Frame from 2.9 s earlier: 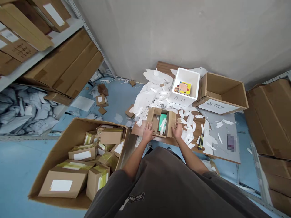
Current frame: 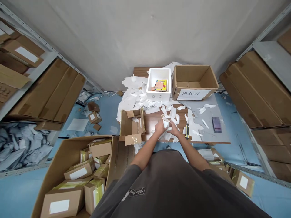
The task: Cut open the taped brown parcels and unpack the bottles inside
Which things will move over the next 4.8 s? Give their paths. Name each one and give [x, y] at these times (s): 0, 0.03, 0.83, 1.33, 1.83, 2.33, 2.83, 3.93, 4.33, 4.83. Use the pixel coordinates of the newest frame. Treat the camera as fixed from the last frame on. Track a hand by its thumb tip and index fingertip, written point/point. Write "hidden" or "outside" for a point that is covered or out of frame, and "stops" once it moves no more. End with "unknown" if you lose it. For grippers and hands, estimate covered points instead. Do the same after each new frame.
green and pink product box: [165, 123] [166, 123] [165, 126] [165, 125] [163, 126] [164, 127] [163, 126] [162, 126] [161, 128] [161, 128]
light blue bottle: hidden hidden hidden hidden [163, 126] [164, 126] [163, 126] [164, 117] [164, 114] [160, 110]
left hand: [167, 128]/[163, 121] [166, 128]/[163, 120] [164, 126]/[166, 121] [162, 122]/[165, 120] [161, 122]/[163, 120] [162, 127]/[163, 122] [163, 131]/[163, 121] [164, 132]/[161, 117] [166, 125]/[160, 110] [165, 123]/[157, 104]
right hand: [166, 132]/[169, 120] [167, 131]/[169, 119] [162, 130]/[163, 122] [163, 129]/[166, 121] [166, 127]/[166, 120] [167, 126]/[165, 123] [164, 129]/[162, 124] [167, 120]/[168, 112] [164, 113]/[167, 105] [159, 117]/[164, 100]

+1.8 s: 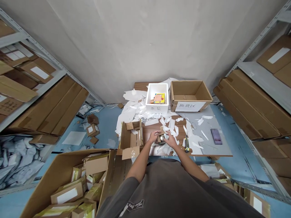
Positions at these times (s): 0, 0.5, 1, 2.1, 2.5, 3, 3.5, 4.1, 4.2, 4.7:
light blue bottle: [162, 137] [163, 138] [162, 137] [163, 128] [163, 125] [159, 122] [161, 120] [160, 116] [159, 116] [157, 119]
left hand: [160, 133]/[162, 132] [161, 138]/[162, 133] [163, 143]/[163, 133] [164, 144]/[160, 128] [165, 136]/[159, 121] [163, 134]/[156, 115] [162, 132]/[155, 112] [163, 133]/[155, 112] [162, 132]/[154, 112] [160, 131]/[152, 113]
right hand: [165, 139]/[165, 131] [166, 138]/[164, 134] [164, 141]/[161, 135] [166, 131]/[166, 123] [162, 124]/[165, 116] [157, 128]/[163, 112] [158, 126]/[162, 111] [157, 126]/[165, 110] [155, 127]/[163, 110] [156, 127]/[163, 111]

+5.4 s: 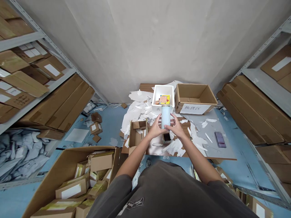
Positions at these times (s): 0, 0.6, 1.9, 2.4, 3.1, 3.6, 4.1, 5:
light blue bottle: [165, 117] [165, 117] [168, 130] [168, 133] [168, 136] [167, 138] hidden hidden
left hand: [169, 131]/[161, 112] [170, 132]/[160, 112] [169, 127]/[169, 121] [170, 132]/[170, 126] [172, 135]/[169, 132] [165, 135]/[163, 131] [167, 139]/[165, 133] [166, 142]/[167, 139]
right hand: [165, 126]/[170, 113] [164, 128]/[168, 115] [170, 140]/[171, 131] [171, 136]/[173, 137] [171, 138]/[174, 139] [172, 139]/[174, 139] [169, 143]/[169, 138] [170, 141]/[168, 138]

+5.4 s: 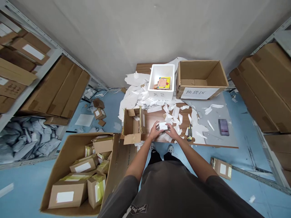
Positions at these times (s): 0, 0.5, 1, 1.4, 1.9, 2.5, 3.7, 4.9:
open brown cardboard box: [133, 124] [133, 124] [133, 124] [133, 124] [133, 124] [133, 124] [151, 109] [284, 185]
green and pink product box: [163, 126] [164, 120] [159, 110] [181, 90] [184, 78] stops
left hand: [163, 129]/[160, 122] [164, 126]/[160, 118] [158, 118]/[153, 109] [181, 97]/[177, 87] [185, 80]/[182, 73] [150, 100]/[149, 94] [143, 127]/[144, 127] [272, 175]/[289, 171]
right hand: [165, 131]/[164, 124] [162, 123]/[164, 117] [159, 115]/[160, 106] [183, 94]/[186, 86] [191, 76]/[192, 74] [156, 96]/[157, 90] [157, 127]/[157, 127] [275, 190]/[288, 192]

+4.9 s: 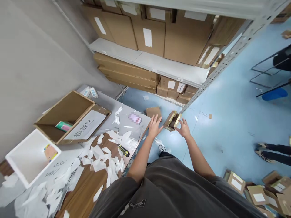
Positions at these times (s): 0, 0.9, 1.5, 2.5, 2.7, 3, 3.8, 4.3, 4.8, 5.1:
open brown cardboard box: [172, 121] [144, 157] stops
small taped brown parcel: outside outside outside outside outside outside outside [78, 213] [84, 197] [79, 204]
left hand: [162, 126]/[162, 117] outside outside outside outside outside outside outside/[71, 214] [89, 214]/[79, 203] [86, 216]/[78, 206]
right hand: [174, 127]/[177, 120] [94, 213]/[82, 209] outside outside outside outside outside [90, 209]/[74, 208] [94, 201]/[89, 189] [95, 203]/[85, 201]

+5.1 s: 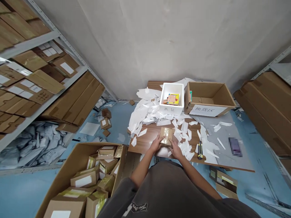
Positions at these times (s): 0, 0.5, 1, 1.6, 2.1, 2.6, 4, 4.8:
small taped brown parcel: [166, 136] [165, 135] [166, 134] [168, 130] [169, 138] [170, 138] [168, 134] [168, 135]
left hand: [162, 146]/[166, 136] [164, 133]/[164, 125] [162, 143]/[164, 136] [165, 136]/[166, 127] [167, 134]/[165, 125] [169, 151]/[168, 139] [165, 142]/[161, 127] [165, 143]/[160, 126]
right hand: [169, 147]/[168, 139] [172, 130]/[173, 126] [170, 145]/[168, 137] [173, 137]/[173, 129] [174, 131]/[174, 127] [175, 150]/[173, 138] [174, 136]/[174, 128] [198, 148]/[201, 146]

